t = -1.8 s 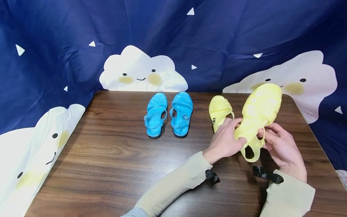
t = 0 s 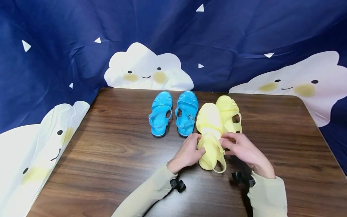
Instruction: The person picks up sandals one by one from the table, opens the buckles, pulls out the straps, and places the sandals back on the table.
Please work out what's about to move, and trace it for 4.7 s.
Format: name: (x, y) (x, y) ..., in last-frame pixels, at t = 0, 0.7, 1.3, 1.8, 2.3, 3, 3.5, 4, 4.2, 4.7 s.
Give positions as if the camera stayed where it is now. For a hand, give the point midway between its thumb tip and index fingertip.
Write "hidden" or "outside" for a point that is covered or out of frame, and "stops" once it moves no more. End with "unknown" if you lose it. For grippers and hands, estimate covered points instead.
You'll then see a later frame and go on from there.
yellow jelly sandal: (210, 137) (208, 144) stops
left hand: (207, 142) (205, 151) (203, 155) (202, 154) (204, 152) (215, 152) (224, 166) (224, 167) (222, 166) (219, 165)
right hand: (222, 139) (220, 145) (220, 150) (220, 150) (226, 155) (224, 159) (225, 159) (226, 158) (225, 158) (223, 156)

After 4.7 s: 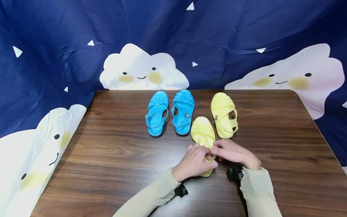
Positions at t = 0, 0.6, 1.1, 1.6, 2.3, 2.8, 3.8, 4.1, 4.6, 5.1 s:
left hand: (216, 162) (217, 159) (217, 159) (216, 158) (217, 153) (216, 148) (215, 147) stops

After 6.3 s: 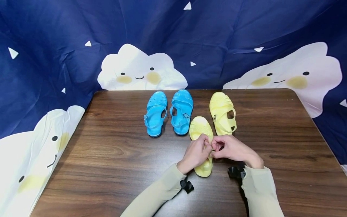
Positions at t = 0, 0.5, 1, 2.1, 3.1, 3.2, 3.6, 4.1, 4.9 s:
left hand: (213, 144) (213, 143) (210, 139) (206, 138) (210, 149) (210, 151) (211, 151) (202, 142) (202, 144)

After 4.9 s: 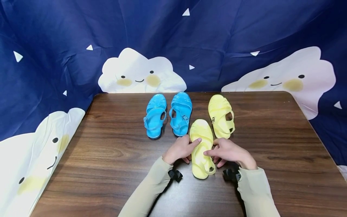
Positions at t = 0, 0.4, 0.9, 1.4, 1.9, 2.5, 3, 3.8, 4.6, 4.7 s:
yellow jelly sandal: (202, 148) (201, 147) (202, 137) (206, 128) (208, 124) (220, 116) (238, 114) (255, 116) (258, 120) (258, 121)
left hand: (201, 145) (202, 143) (201, 133) (203, 125) (206, 124) (218, 121) (235, 126) (255, 131) (257, 136) (257, 136)
right hand: (210, 152) (210, 152) (212, 140) (217, 128) (219, 125) (231, 118) (250, 117) (266, 117) (270, 122) (269, 122)

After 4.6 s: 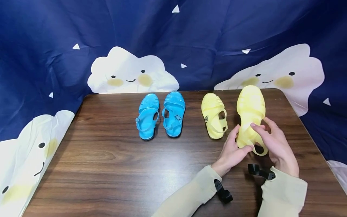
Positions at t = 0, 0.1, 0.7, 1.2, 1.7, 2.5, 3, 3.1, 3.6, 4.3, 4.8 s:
yellow jelly sandal: (250, 119) (250, 119) (246, 123) (244, 125) (244, 125) (242, 118) (242, 116) (241, 116) (241, 117) (237, 115) (237, 115)
left hand: (250, 134) (249, 134) (246, 136) (248, 137) (248, 139) (249, 137) (249, 137) (250, 138) (251, 139) (234, 127) (174, 110)
right hand: (262, 120) (261, 120) (259, 123) (260, 124) (264, 129) (258, 124) (258, 123) (258, 123) (258, 123) (279, 111) (278, 109)

